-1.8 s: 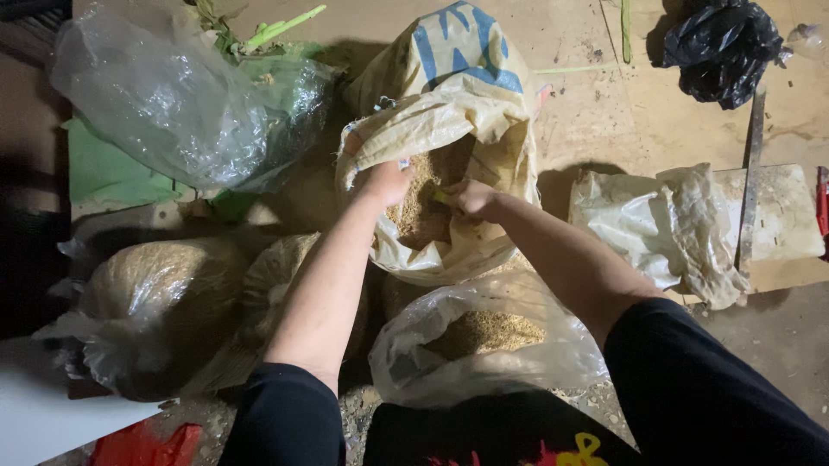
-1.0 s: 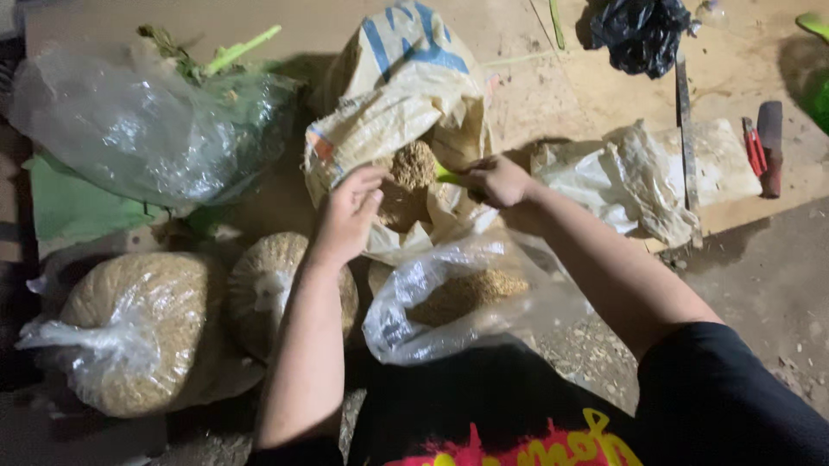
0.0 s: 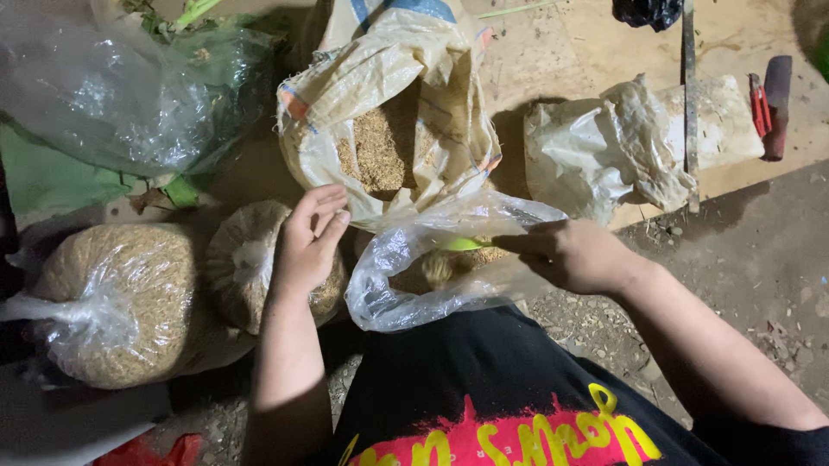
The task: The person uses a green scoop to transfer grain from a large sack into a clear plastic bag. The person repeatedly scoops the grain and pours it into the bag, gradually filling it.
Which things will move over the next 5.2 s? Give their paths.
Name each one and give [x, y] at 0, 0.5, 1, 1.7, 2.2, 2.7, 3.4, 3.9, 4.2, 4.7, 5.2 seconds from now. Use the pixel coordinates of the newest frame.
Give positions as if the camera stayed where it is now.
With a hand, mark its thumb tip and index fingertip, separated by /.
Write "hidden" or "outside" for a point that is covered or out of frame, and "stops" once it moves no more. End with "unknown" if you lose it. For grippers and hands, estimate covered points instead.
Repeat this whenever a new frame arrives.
green plastic scoop: [460, 246] [422, 165] [405, 173] [405, 149] [456, 162] [487, 243] [460, 134] hidden hidden hidden hidden
large woven sack with blue lettering: [389, 101] [389, 101] [389, 101] [389, 101] [389, 101] [389, 101] [389, 101] [402, 60] [413, 6] [401, 33] [405, 1]
open clear plastic bag of grain: [451, 264] [451, 264] [451, 264] [451, 264] [455, 252] [450, 249] [438, 244] stops
left hand: [345, 216]/[341, 190] [375, 186]/[379, 170] [366, 176]/[374, 166] [381, 159]/[378, 137] [389, 207]/[386, 217] [394, 185]/[389, 192] [367, 177]/[375, 171] outside outside outside outside
right hand: [524, 257]/[495, 239] [453, 167]/[452, 166] [409, 194]/[426, 181] [430, 157]/[424, 154] [508, 176]/[492, 168] [524, 265]/[507, 246] [506, 161]/[499, 145] [476, 18]/[472, 4] outside [424, 36]/[420, 17] [419, 49]/[422, 38]

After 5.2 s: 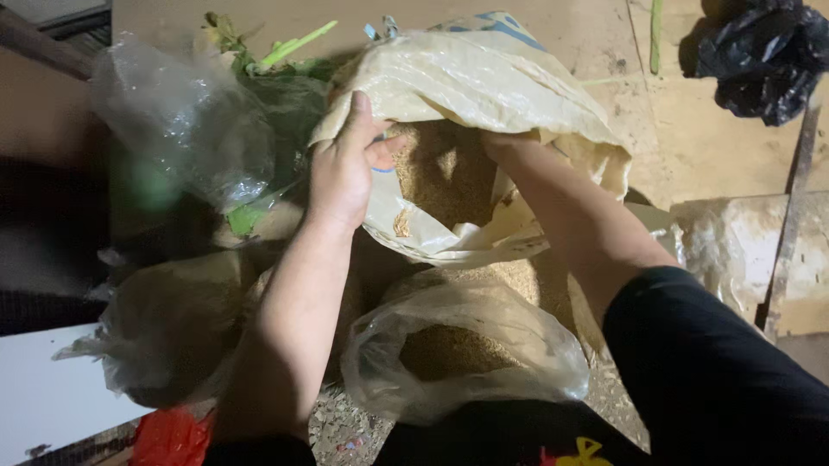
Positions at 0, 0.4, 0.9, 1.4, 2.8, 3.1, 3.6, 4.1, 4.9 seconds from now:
green plastic scoop: hidden hidden [443, 199] [456, 182] [512, 312] [506, 234] [434, 214] [423, 243] [503, 257]
large woven sack with blue lettering: [466, 137] [456, 165] [456, 167] [448, 171] stops
open clear plastic bag of grain: [461, 349] [461, 349] [461, 349] [461, 349] [465, 370] [464, 350] stops
left hand: [357, 101]/[373, 92] [376, 131]/[393, 118] [414, 182]/[413, 161] [390, 211]/[396, 203] [416, 361]/[410, 357] [421, 327]/[409, 329] [433, 277]/[430, 267] [405, 210]/[394, 193] [434, 235]/[433, 209]
right hand: [484, 126]/[490, 111] [460, 186]/[465, 180] [443, 204]/[447, 199] [495, 196]/[480, 186] [570, 369]/[561, 333] [539, 262]/[537, 247] [460, 229]/[469, 230] [436, 252]/[438, 246] [551, 278]/[531, 259]

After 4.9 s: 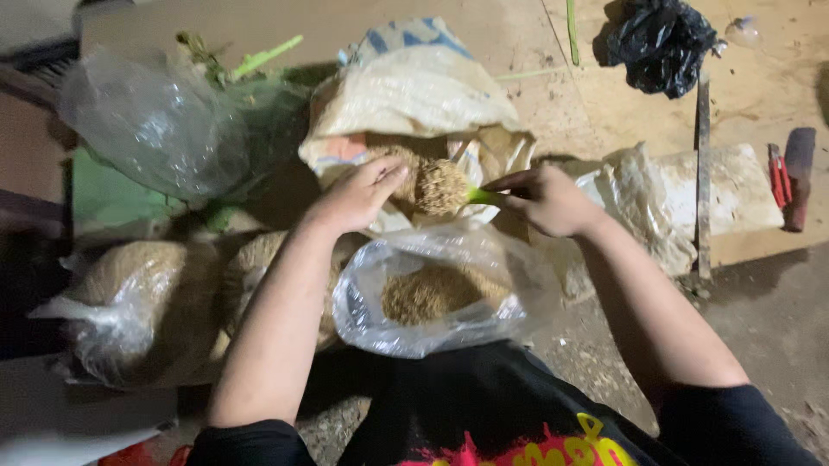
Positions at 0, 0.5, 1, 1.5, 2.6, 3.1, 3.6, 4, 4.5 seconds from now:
green plastic scoop: [461, 192] [464, 274] [474, 221] [463, 173] [432, 181] [423, 191] [421, 175] [438, 178] [458, 248]
left hand: [402, 175]/[400, 161] [375, 233]/[385, 212] [361, 204]/[374, 185] [390, 180]/[395, 173] [390, 158]/[366, 123] [398, 170]/[384, 155] [378, 159]/[373, 150] [385, 156]/[386, 152] [380, 187]/[392, 178]
right hand: [502, 202]/[485, 191] [507, 291]/[498, 275] [528, 248]/[522, 232] [496, 186]/[494, 182] [440, 189]/[442, 186] [437, 197]/[429, 192] [451, 173]/[438, 172] [478, 173]/[459, 170] [506, 241]/[487, 238]

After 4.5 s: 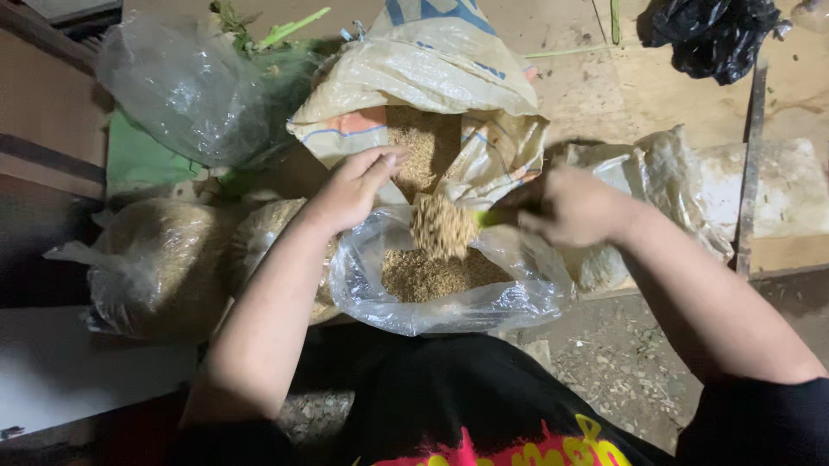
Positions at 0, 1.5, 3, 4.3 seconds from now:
green plastic scoop: [466, 223] [433, 173] [454, 157] [444, 168]
left hand: [391, 156]/[405, 149] [389, 179]/[395, 175] [400, 147]/[405, 140] [405, 166]/[411, 171]
right hand: [516, 218]/[497, 214] [444, 177]/[437, 168] [490, 157]/[477, 155] [473, 171]/[465, 163]

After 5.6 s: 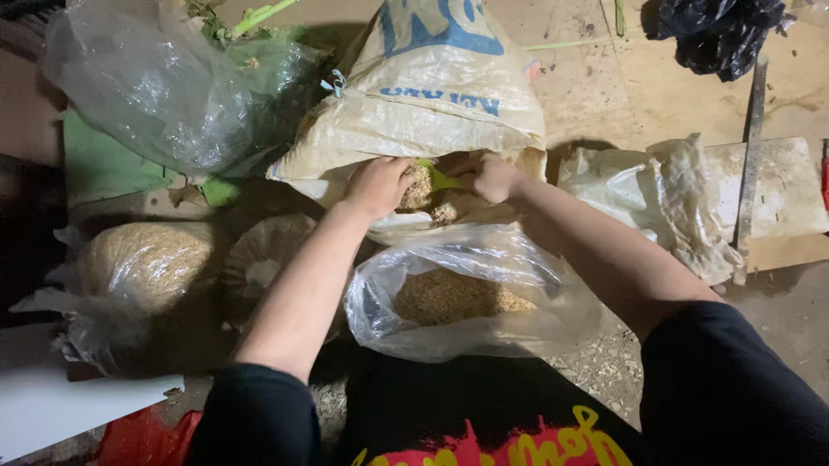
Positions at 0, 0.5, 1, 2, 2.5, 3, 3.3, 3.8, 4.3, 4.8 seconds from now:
green plastic scoop: [434, 179] [467, 183] [499, 255] [515, 210] [466, 177] [464, 161] [444, 183] [434, 187] [445, 180] [482, 199]
open clear plastic bag of grain: [464, 295] [464, 295] [471, 295] [474, 311] stops
left hand: [410, 178]/[411, 159] [411, 181]/[411, 172] [411, 250]/[409, 243] [367, 261]/[341, 288] [413, 196]/[415, 195] [394, 211]/[409, 184] [400, 214]/[403, 181] [415, 192]/[417, 165] [399, 190]/[392, 189] [423, 277]/[411, 268]
right hand: [472, 189]/[449, 184] [505, 184]/[486, 184] [559, 250]/[527, 244] [569, 237]/[554, 213] [505, 188]/[500, 177] [481, 170]/[479, 159] [450, 194]/[447, 174] [467, 194]/[450, 184] [485, 193]/[467, 179] [536, 207]/[508, 200]

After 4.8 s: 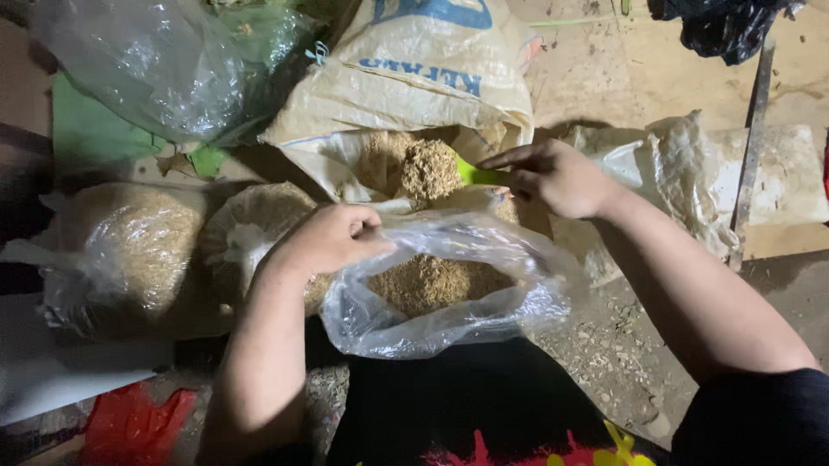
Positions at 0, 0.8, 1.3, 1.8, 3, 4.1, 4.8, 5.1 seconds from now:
green plastic scoop: [453, 171] [467, 150] hidden hidden [412, 159] [466, 248] [452, 160] hidden
left hand: [391, 247]/[381, 239] [373, 181]/[367, 192] [373, 181]/[370, 142] [368, 178]/[376, 142] [361, 173]/[355, 169] [375, 235]/[362, 213] [392, 236]/[391, 233] [401, 226]/[406, 179]
right hand: [506, 180]/[480, 174] [528, 187]/[519, 165] [463, 136]/[467, 135] [442, 153]/[444, 148] [463, 182]/[438, 171] [539, 264]/[524, 260] [498, 172]/[483, 162] [463, 152]/[464, 138]

